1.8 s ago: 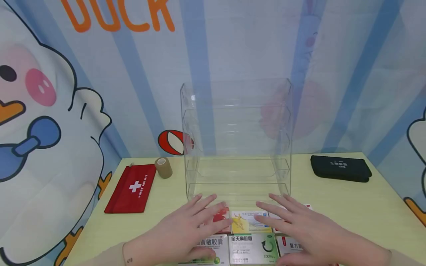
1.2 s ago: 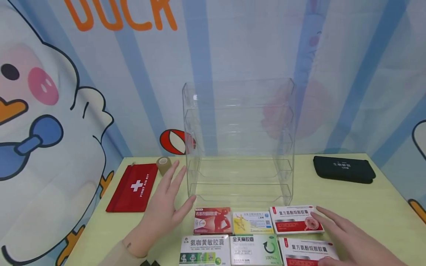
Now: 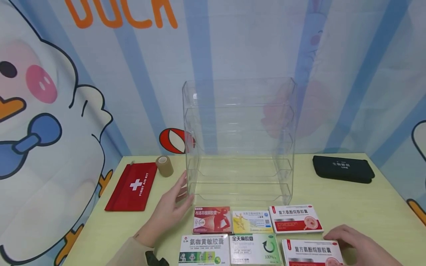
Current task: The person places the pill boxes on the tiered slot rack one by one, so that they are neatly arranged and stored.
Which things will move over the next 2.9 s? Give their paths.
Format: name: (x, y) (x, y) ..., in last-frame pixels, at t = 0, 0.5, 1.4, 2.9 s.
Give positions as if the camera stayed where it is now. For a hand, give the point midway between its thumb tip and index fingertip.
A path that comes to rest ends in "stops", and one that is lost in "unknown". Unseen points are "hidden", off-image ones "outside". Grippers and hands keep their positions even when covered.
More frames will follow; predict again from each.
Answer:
white and red pill box: (313, 254) (310, 251) (264, 155) (219, 82)
right hand: (316, 241) (316, 231) (279, 150) (235, 84)

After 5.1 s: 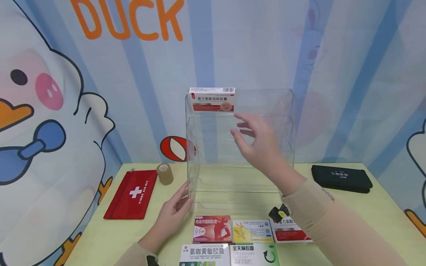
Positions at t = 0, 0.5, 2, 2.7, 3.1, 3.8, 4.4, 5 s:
white and green pill box with arrow: (254, 256) (254, 256) (254, 256) (254, 254) (254, 254) (255, 255) (257, 242) (266, 201)
right hand: (230, 125) (232, 176) (251, 237) (253, 247) (253, 249) (253, 243) (256, 228) (269, 192)

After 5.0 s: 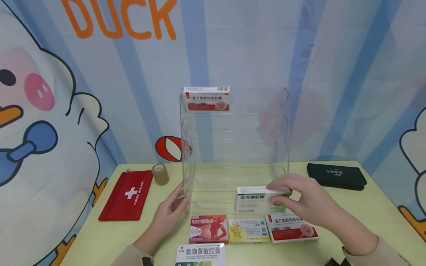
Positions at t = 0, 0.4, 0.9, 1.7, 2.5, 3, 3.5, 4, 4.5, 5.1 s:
white and green pill box with arrow: (262, 200) (264, 155) (262, 105) (264, 85) (264, 96) (263, 99) stops
right hand: (265, 191) (270, 152) (270, 107) (268, 86) (266, 94) (265, 96) (268, 94) (274, 103) (261, 137) (244, 173)

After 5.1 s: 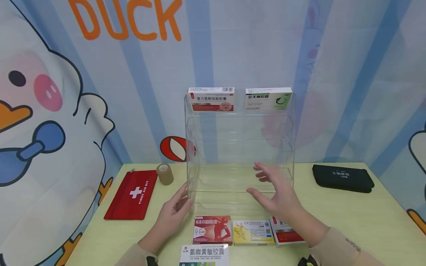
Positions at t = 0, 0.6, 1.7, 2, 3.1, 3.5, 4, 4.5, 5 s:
white pill box with green picture strip: (204, 256) (204, 256) (204, 256) (204, 256) (204, 257) (203, 257) (210, 243) (224, 202) (232, 147)
right hand: (248, 174) (224, 209) (216, 238) (215, 245) (215, 249) (216, 245) (224, 228) (239, 195) (247, 148)

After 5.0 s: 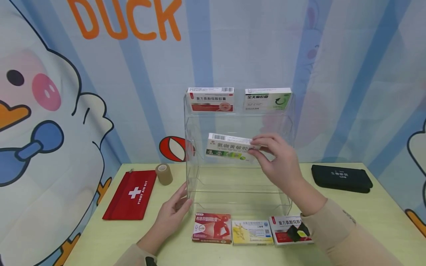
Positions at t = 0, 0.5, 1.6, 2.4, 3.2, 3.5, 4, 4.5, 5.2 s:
white pill box with green picture strip: (232, 147) (227, 121) (212, 126) stops
right hand: (247, 148) (241, 123) (226, 125) (227, 125) (234, 136) (241, 149) (257, 178) (272, 195) (286, 204)

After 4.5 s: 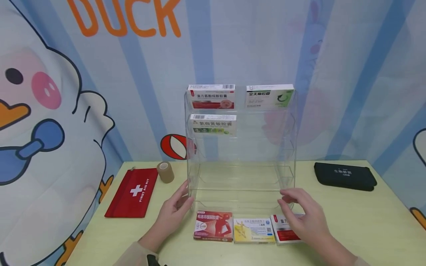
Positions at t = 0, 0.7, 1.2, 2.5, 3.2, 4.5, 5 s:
white and red pill box: (288, 229) (288, 229) (288, 229) (297, 230) (302, 231) (276, 124) (269, 108)
right hand: (274, 193) (288, 203) (288, 204) (286, 210) (292, 209) (280, 121) (274, 107)

